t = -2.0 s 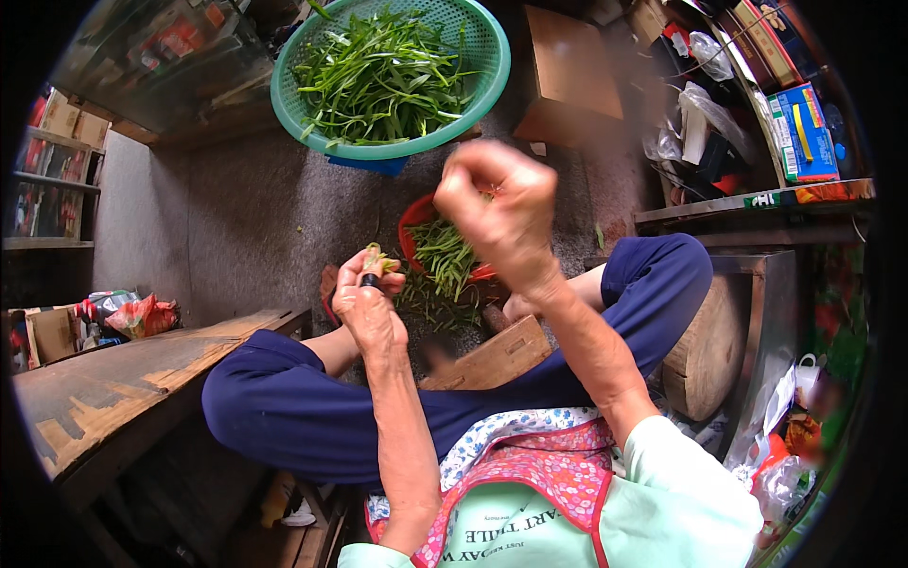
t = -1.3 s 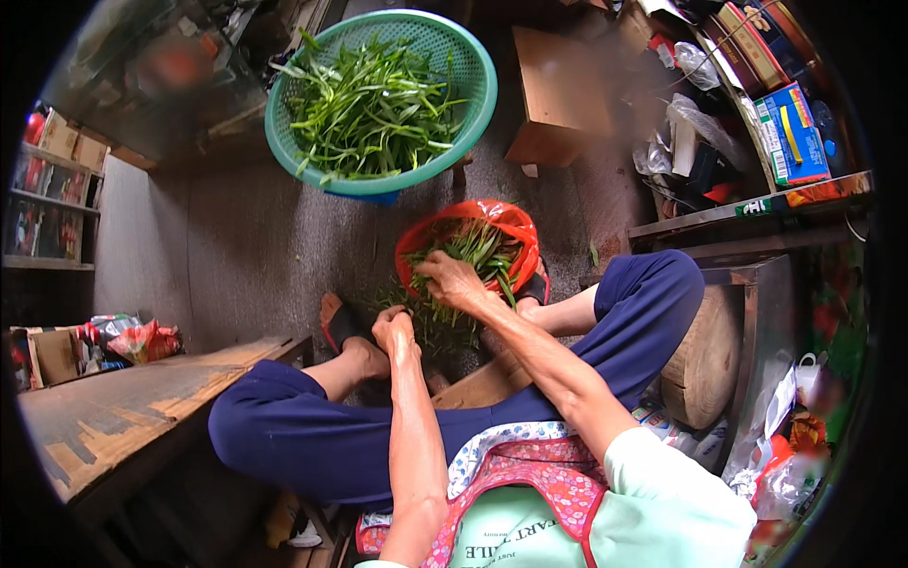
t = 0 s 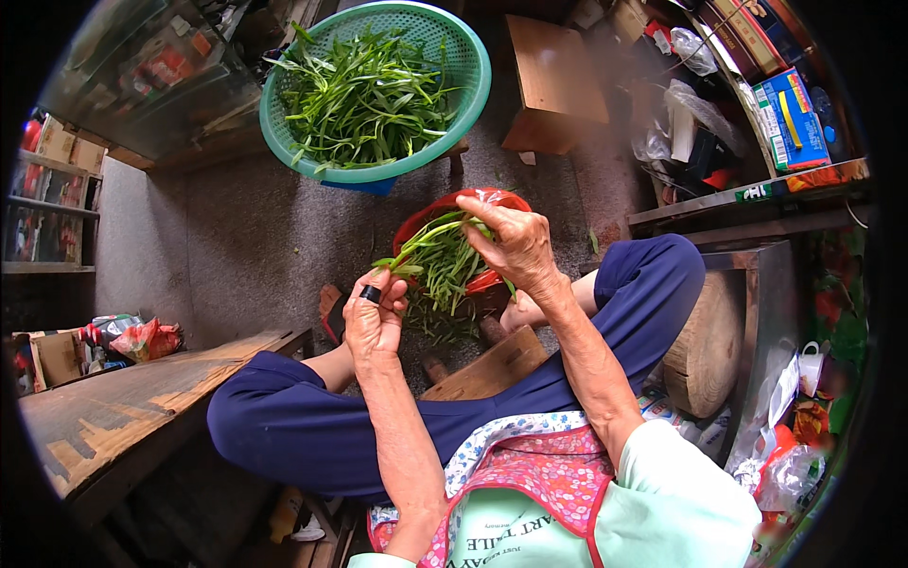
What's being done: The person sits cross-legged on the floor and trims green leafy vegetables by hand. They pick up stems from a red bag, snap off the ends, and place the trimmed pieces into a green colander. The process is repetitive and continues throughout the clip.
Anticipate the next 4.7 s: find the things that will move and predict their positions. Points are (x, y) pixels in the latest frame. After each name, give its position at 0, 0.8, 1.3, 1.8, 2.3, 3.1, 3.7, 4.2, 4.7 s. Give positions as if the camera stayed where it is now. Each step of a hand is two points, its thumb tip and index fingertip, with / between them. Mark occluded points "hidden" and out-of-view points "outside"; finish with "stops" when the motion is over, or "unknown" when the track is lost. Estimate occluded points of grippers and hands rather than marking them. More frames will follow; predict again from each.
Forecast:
bunch of leafy green stems: (433, 236) (445, 280) (448, 264) (432, 259) (305, 44) hidden hidden hidden hidden
bunch of leafy green stems: hidden hidden hidden hidden hidden hidden (452, 275) (423, 211) (419, 243)
left hand: (378, 273)/(376, 268) (406, 284)/(416, 289) (380, 282)/(388, 289) (402, 283)/(405, 276) (400, 298)/(382, 285) (399, 267)/(400, 258) (428, 297)/(430, 295) (436, 303)/(439, 302) (366, 340)/(365, 324)
right hand: (467, 231)/(462, 203) (462, 266)/(469, 262) (492, 242)/(501, 241) (414, 282)/(414, 270) (350, 59)/(346, 13) (466, 282)/(453, 268) (437, 293)/(443, 304) (393, 245)/(408, 237) (472, 213)/(471, 203)

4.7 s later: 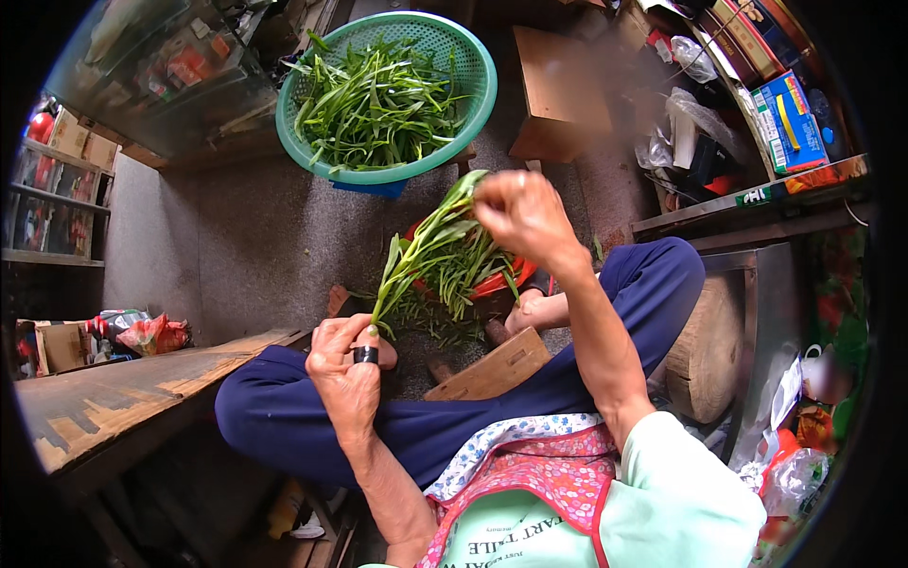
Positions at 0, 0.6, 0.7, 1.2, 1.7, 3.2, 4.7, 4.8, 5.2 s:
bunch of leafy green stems: (426, 241) (433, 276) (434, 279) (435, 296) (448, 290) hidden hidden hidden hidden
bunch of leafy green stems: hidden hidden hidden hidden hidden hidden (435, 260) (478, 254) (431, 269)
left hand: (373, 333)/(371, 318) (371, 328)/(372, 319) (373, 325)/(375, 318) (393, 319)/(397, 308) (405, 321)/(404, 318) (437, 292)/(436, 287) (390, 286)/(395, 289) (403, 285)/(405, 285) (392, 277)/(397, 281)
right hand: (477, 214)/(475, 205) (467, 262)/(462, 254) (476, 255)/(471, 250) (458, 291)/(454, 285) (462, 241)/(460, 238) (423, 234)/(428, 236) (451, 250)/(450, 238) (418, 289)/(414, 273) (404, 271)/(407, 265)

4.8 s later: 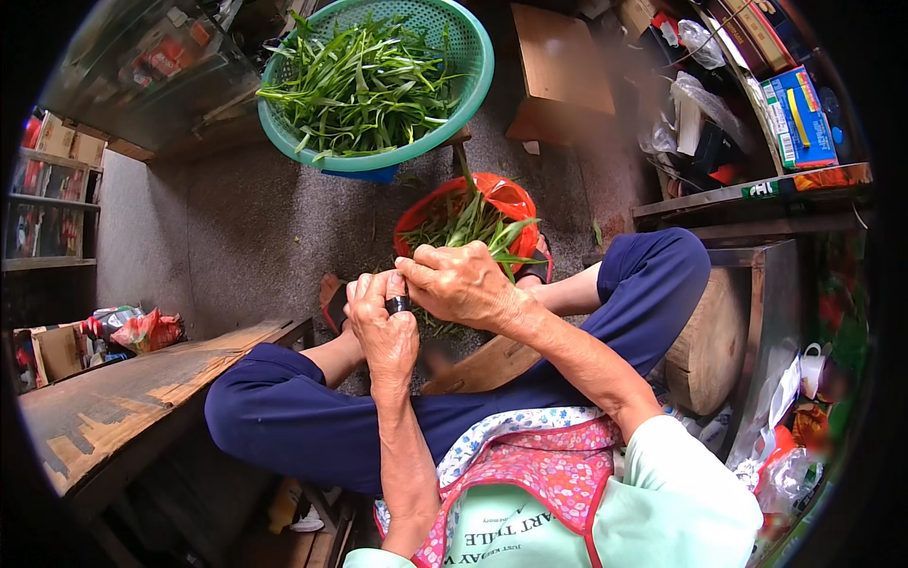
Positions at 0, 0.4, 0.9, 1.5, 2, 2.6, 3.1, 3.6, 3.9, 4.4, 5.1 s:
bunch of leafy green stems: (475, 244) (426, 263) (286, 24) hidden hidden hidden hidden hidden hidden hidden hidden
long leafy green stem: hidden hidden hidden (459, 227) (441, 213) (430, 253) (456, 247) (301, 49) hidden hidden hidden
bunch of leafy green stems: hidden hidden hidden hidden hidden hidden hidden hidden hidden (431, 220) (446, 250)
left hand: (396, 278)/(399, 277) (384, 271)/(390, 275) (405, 272)/(389, 265) (405, 255)/(404, 248) (371, 272)/(376, 265) (382, 279)/(387, 272) (402, 269)/(406, 264) (423, 290)/(415, 287) (434, 288)/(435, 284) (382, 259)/(386, 251) (419, 282)/(422, 279)
right hand: (412, 282)/(408, 265) (397, 265)/(400, 259) (246, 27)/(252, 1) (450, 254)/(448, 250) (477, 211)/(477, 203) (459, 244)/(456, 239) (404, 272)/(420, 264) (315, 58)/(311, 32) (438, 246)/(439, 242) (487, 214)/(484, 212) (439, 287)/(441, 272)

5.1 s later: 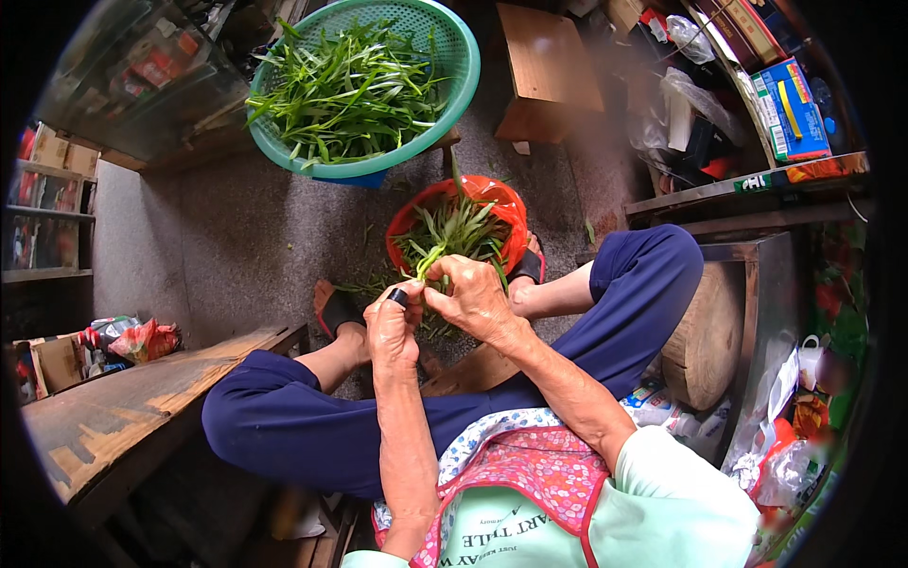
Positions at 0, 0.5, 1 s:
bunch of leafy green stems: (437, 253) (448, 261) (421, 263)
right hand: (431, 289)/(433, 275) (429, 298)/(436, 293) (424, 256)/(436, 250)

